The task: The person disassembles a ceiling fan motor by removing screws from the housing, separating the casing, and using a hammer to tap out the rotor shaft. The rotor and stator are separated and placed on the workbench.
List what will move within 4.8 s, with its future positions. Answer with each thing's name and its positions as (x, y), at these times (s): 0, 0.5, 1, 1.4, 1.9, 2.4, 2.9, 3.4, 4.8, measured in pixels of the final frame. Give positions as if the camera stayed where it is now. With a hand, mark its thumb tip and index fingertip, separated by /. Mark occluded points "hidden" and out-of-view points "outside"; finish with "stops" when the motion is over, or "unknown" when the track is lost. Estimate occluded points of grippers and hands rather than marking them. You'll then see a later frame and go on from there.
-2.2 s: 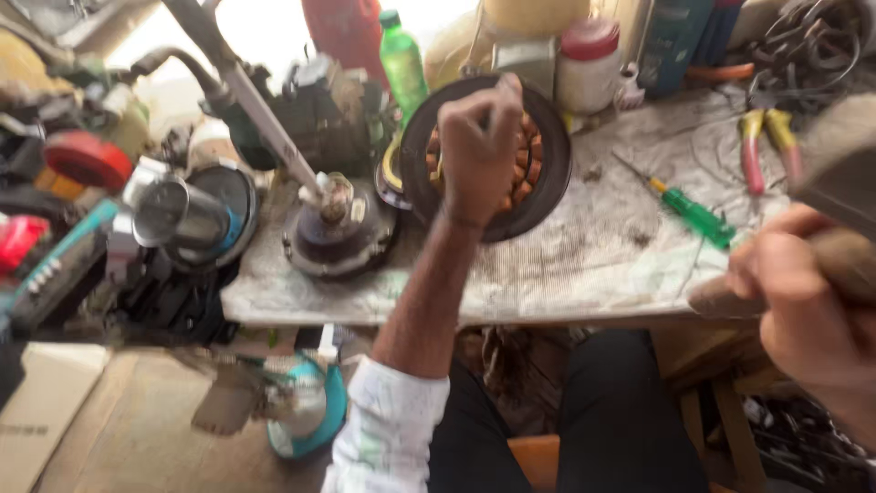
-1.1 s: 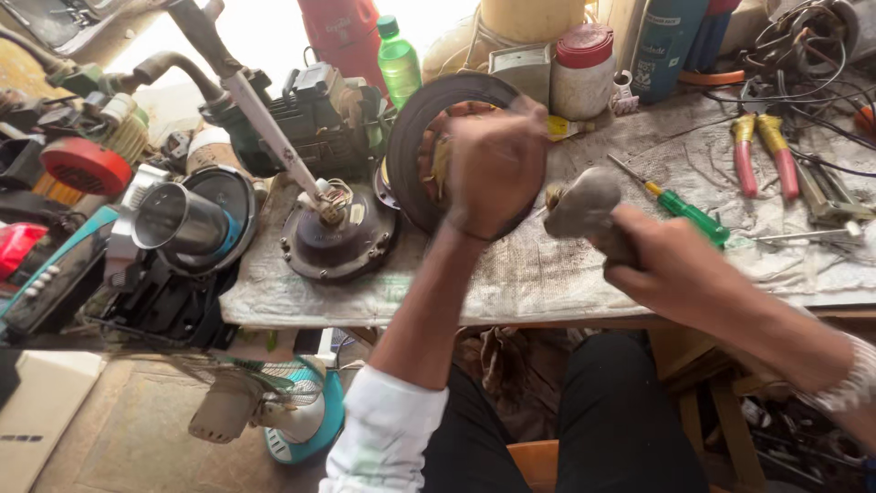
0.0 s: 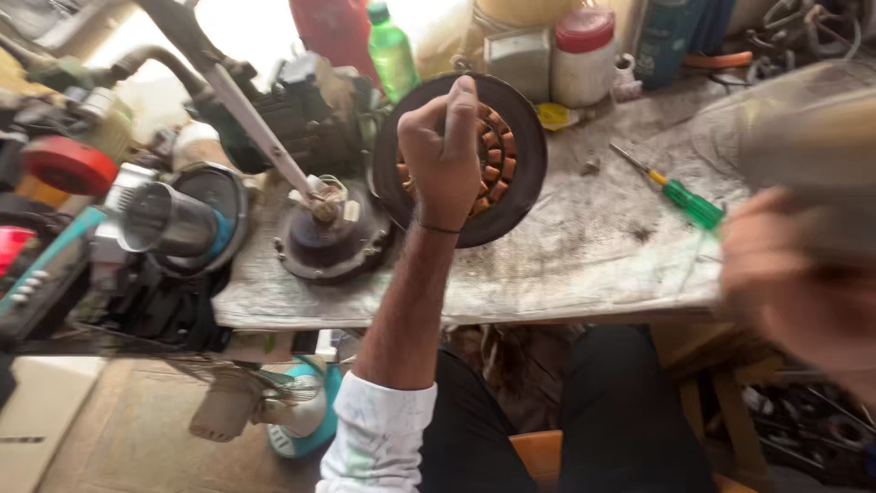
wooden-handled hammer: (814, 178) (751, 235) (743, 235) (749, 238) (735, 251) (793, 219) (739, 214) (685, 218) (757, 219)
copper-wound fan stator with shaft: (461, 157) (459, 167) (488, 173) (475, 168) (469, 171) (480, 163) (492, 155) (498, 166) (486, 176)
shallow purple motor cover plate: (458, 160) (457, 171) (490, 176) (475, 172) (470, 174) (480, 168) (491, 158) (495, 168) (486, 177)
left hand: (474, 102)/(472, 147) (464, 103)/(474, 146) (501, 105)/(502, 145) (484, 104)/(480, 150) (484, 96)/(487, 139) (497, 98)/(492, 143) (515, 88)/(503, 139) (517, 105)/(514, 135) (508, 107)/(507, 153)
right hand: (707, 262)/(718, 243) (690, 255)/(707, 229) (680, 247)/(679, 222) (691, 260)/(706, 224) (697, 256)/(705, 242) (667, 252)/(677, 234) (678, 251)/(668, 219) (658, 250)/(665, 231) (665, 260)/(680, 244)

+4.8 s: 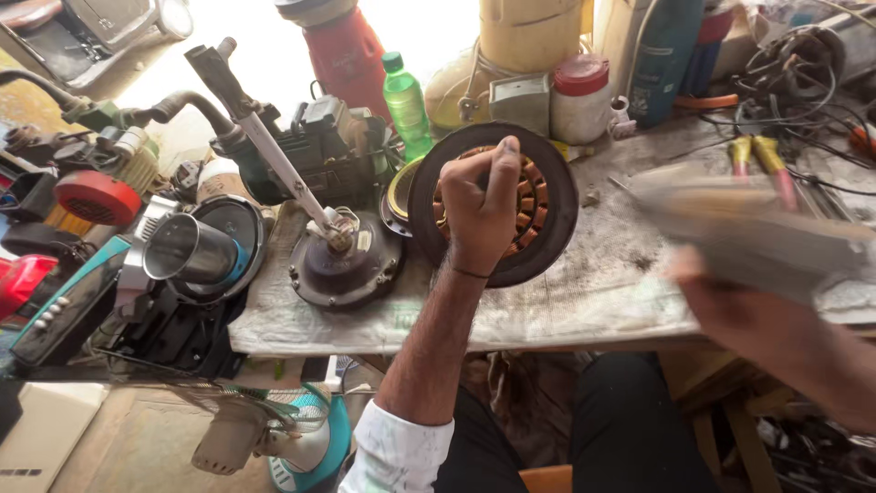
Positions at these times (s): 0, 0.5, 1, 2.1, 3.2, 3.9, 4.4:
wooden-handled hammer: (746, 244) (714, 258) (664, 247) (647, 250) (765, 230) (740, 217) (740, 217)
copper-wound fan stator with shaft: (493, 203) (491, 206) (490, 204) (511, 211) (463, 255) (481, 280) (506, 296)
shallow purple motor cover plate: (493, 204) (494, 208) (489, 206) (507, 212) (496, 286) (576, 239) (575, 209)
left hand: (512, 142)/(511, 182) (512, 149)/(503, 194) (497, 160)/(508, 183) (536, 155)/(520, 200) (352, 203)/(369, 248) (382, 226)/(395, 271) (422, 243)/(430, 282)
right hand: (663, 282)/(676, 268) (640, 282)/(656, 276) (645, 288)/(650, 278) (647, 303)/(651, 285) (627, 234)/(635, 200) (620, 304)/(615, 274) (554, 310)/(563, 267)

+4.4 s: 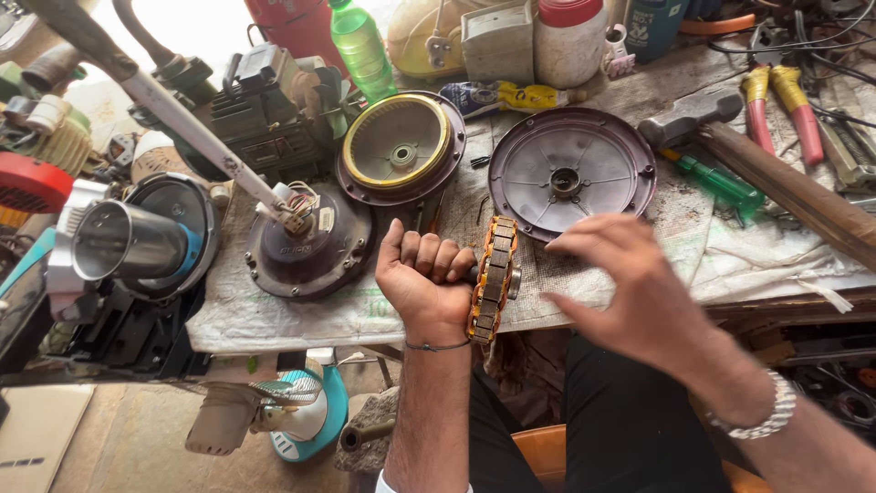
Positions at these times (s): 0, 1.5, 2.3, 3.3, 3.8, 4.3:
copper-wound fan stator with shaft: (493, 279) (475, 242) (570, 269) (574, 252) (562, 237) (565, 235)
shallow purple motor cover plate: (571, 175) (581, 160) (696, 76) stops
left hand: (392, 223)/(404, 269) (512, 271)/(467, 223) (563, 309)/(563, 255) (560, 287)/(556, 239) (539, 261)/(519, 220) (537, 264)/(517, 203)
right hand: (547, 297)/(557, 247) (613, 220)/(600, 204) (592, 185)/(578, 142) (542, 194)/(535, 174) (590, 203)/(590, 180) (629, 175)/(644, 164)

